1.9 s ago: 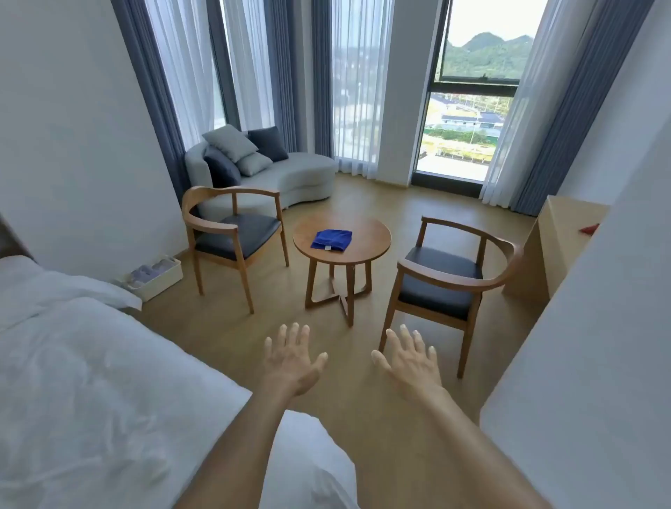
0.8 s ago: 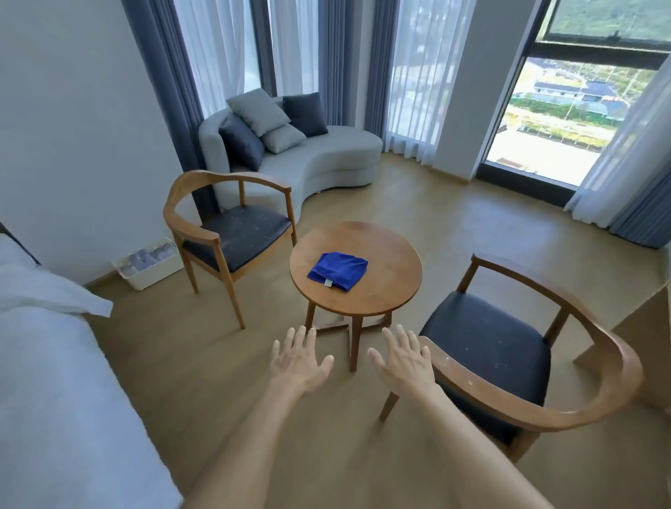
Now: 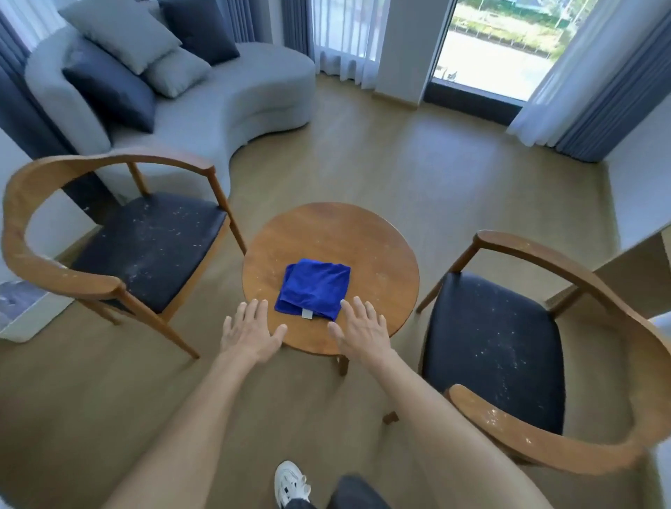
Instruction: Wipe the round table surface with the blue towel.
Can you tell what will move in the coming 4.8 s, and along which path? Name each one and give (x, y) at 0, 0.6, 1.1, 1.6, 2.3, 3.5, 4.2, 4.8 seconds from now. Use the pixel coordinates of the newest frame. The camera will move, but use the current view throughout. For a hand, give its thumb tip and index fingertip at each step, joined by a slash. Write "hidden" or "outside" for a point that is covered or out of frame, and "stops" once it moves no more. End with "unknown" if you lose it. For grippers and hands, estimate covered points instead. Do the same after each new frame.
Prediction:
blue towel: (312, 289) (312, 289) (312, 289) (311, 288) (318, 264) (409, 300) (370, 264) (342, 248)
left hand: (281, 320)/(261, 295) (304, 259)/(297, 242) (310, 266)/(317, 250) (306, 263)/(310, 258) (299, 262)/(296, 262) (316, 279)/(322, 261) (306, 285)/(309, 266) (300, 289)/(299, 265)
right hand: (332, 320)/(344, 299) (327, 263)/(340, 255) (335, 273)/(342, 258) (341, 270)/(338, 266) (330, 279)/(333, 271) (400, 290)/(418, 293) (358, 258)/(372, 255) (329, 243)/(340, 241)

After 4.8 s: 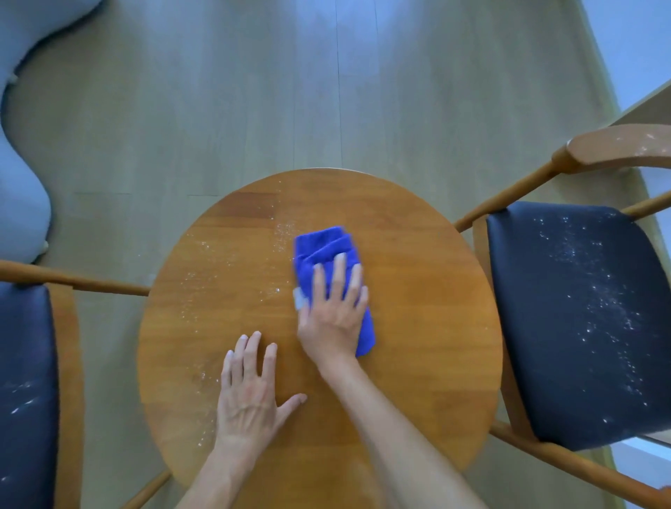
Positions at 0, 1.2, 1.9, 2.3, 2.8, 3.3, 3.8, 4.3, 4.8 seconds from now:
blue towel: (332, 283) (341, 245) (253, 240) (174, 280) (330, 282) (284, 323) (153, 424) (263, 367) (338, 386)
left hand: (300, 414)/(267, 360) (376, 262)/(369, 228) (287, 246)/(268, 221) (197, 288)/(185, 262) (351, 316)/(353, 282) (319, 329)/(304, 302) (166, 422)/(146, 405) (287, 384)/(279, 351) (249, 386)/(246, 354)
right hand: (307, 292)/(322, 270) (391, 293)/(403, 267) (392, 294)/(404, 268) (390, 293)/(404, 269) (391, 294)/(404, 270) (389, 294)/(404, 268) (388, 297)/(402, 268) (403, 293)/(405, 271) (326, 392)/(339, 351)

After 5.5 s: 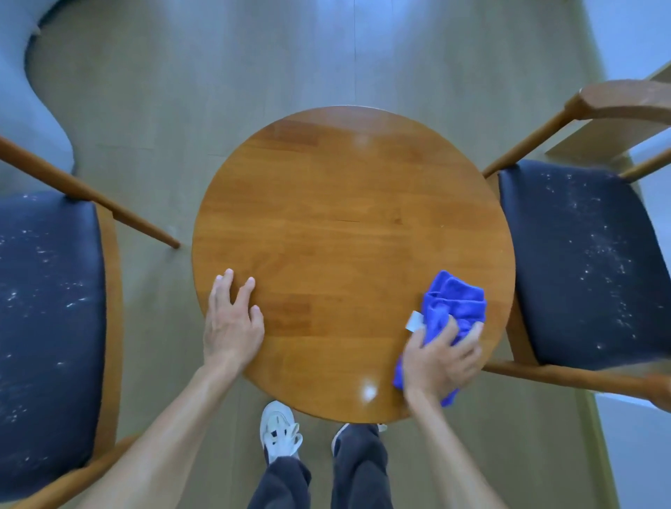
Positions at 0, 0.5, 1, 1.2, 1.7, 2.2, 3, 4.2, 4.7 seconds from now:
blue towel: (443, 331) (459, 301) (468, 258) (495, 239) (477, 195) (370, 224) (345, 147) (377, 314) (456, 268)
left hand: (252, 303)/(248, 278) (268, 300)/(258, 278) (321, 262)/(301, 233) (323, 263)/(300, 238) (324, 258)/(299, 240) (319, 266)/(298, 238) stops
right hand: (419, 330)/(439, 323) (445, 301)/(459, 287) (458, 261)/(464, 241) (478, 230)/(494, 220) (462, 187)/(475, 178) (373, 235)/(362, 220) (343, 155)/(338, 140) (367, 330)/(366, 309) (440, 271)/(458, 255)

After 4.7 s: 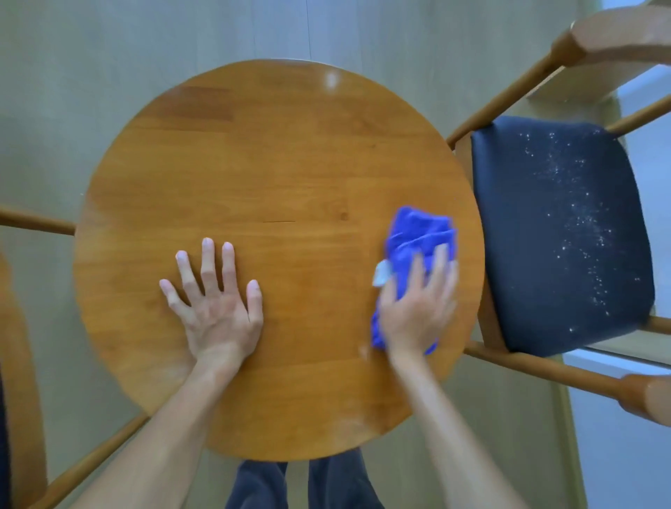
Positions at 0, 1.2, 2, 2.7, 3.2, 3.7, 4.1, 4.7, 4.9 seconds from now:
blue towel: (415, 273) (293, 345) (271, 403) (294, 388) (296, 378) (441, 337) (267, 403) (320, 293) (305, 316)
left hand: (251, 283)/(224, 246) (328, 378)/(321, 329) (295, 437)/(303, 391) (340, 404)/(321, 363) (181, 339)/(170, 303) (191, 343)/(170, 305) (187, 347)/(169, 309) (200, 337)/(172, 302) (222, 330)/(210, 308)
right hand: (396, 277)/(417, 255) (357, 305)/(369, 275) (357, 305)/(370, 274) (359, 311)/(364, 275) (241, 396)/(264, 358) (424, 346)/(433, 320) (268, 429)/(246, 406) (292, 304)/(299, 269) (320, 346)/(329, 300)

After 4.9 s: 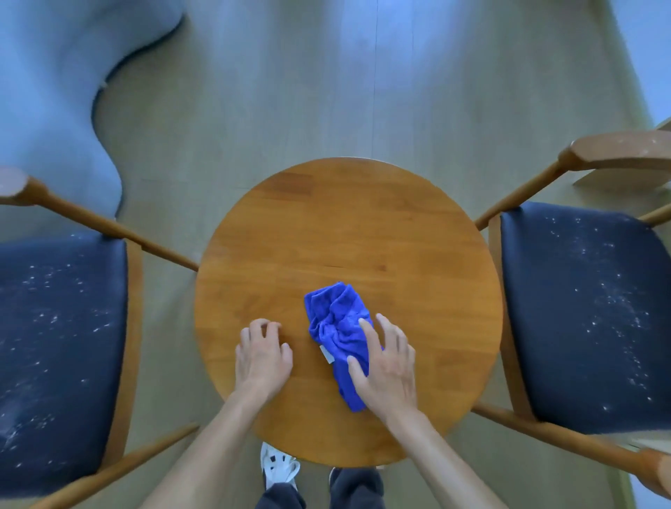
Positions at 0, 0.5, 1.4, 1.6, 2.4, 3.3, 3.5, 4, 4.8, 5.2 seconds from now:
blue towel: (344, 338) (349, 337) (374, 329) (377, 329) (381, 292) (345, 365) (333, 335) (331, 344) (411, 310) (416, 337)
left hand: (283, 339)/(276, 322) (306, 345)/(307, 337) (329, 334)/(334, 323) (330, 337)/(335, 326) (315, 298)/(323, 286) (280, 340)/(270, 342) (283, 311)/(281, 310) (257, 393)/(284, 364) (262, 328)/(258, 300) (268, 302)/(259, 279)
right hand: (352, 364)/(363, 328) (366, 346)/(367, 319) (416, 338)/(427, 321) (435, 357)/(432, 347) (444, 265)/(431, 263) (400, 339)/(398, 339) (390, 300)/(385, 299) (372, 393)/(378, 378) (380, 308)/(407, 284) (398, 343)/(402, 314)

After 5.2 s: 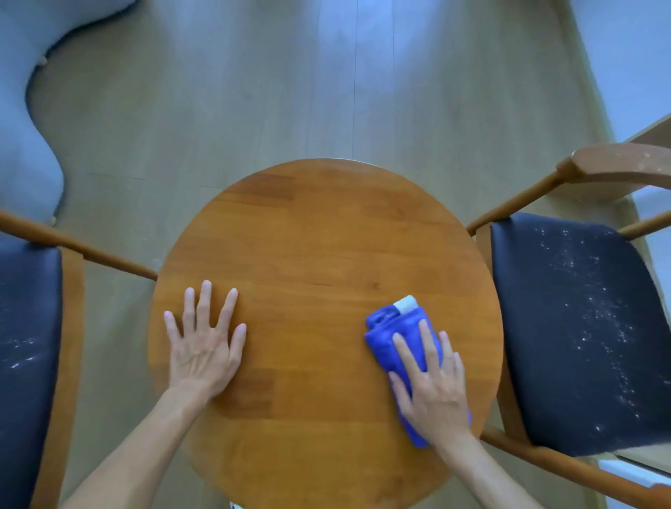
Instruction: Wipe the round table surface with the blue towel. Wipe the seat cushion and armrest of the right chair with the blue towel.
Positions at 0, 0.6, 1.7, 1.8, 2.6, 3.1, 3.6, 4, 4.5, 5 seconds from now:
blue towel: (414, 364) (303, 290) outside outside outside (557, 229) (594, 333) (613, 268) (620, 386) (640, 256)
left hand: (242, 328)/(231, 299) (241, 325)/(227, 295) (596, 346)/(566, 309) (631, 355)/(600, 317) (590, 280)/(569, 252) (541, 289)/(520, 266) (534, 291)/(520, 266) (530, 291)/(514, 267) (540, 291)/(514, 270) (532, 291)/(513, 268)
right hand: (395, 372)/(398, 338) (285, 303)/(291, 271) outside outside outside (545, 237)/(537, 211) (599, 347)/(581, 336) (621, 268)/(598, 262) (616, 373)/(617, 358) (634, 248)/(639, 234)

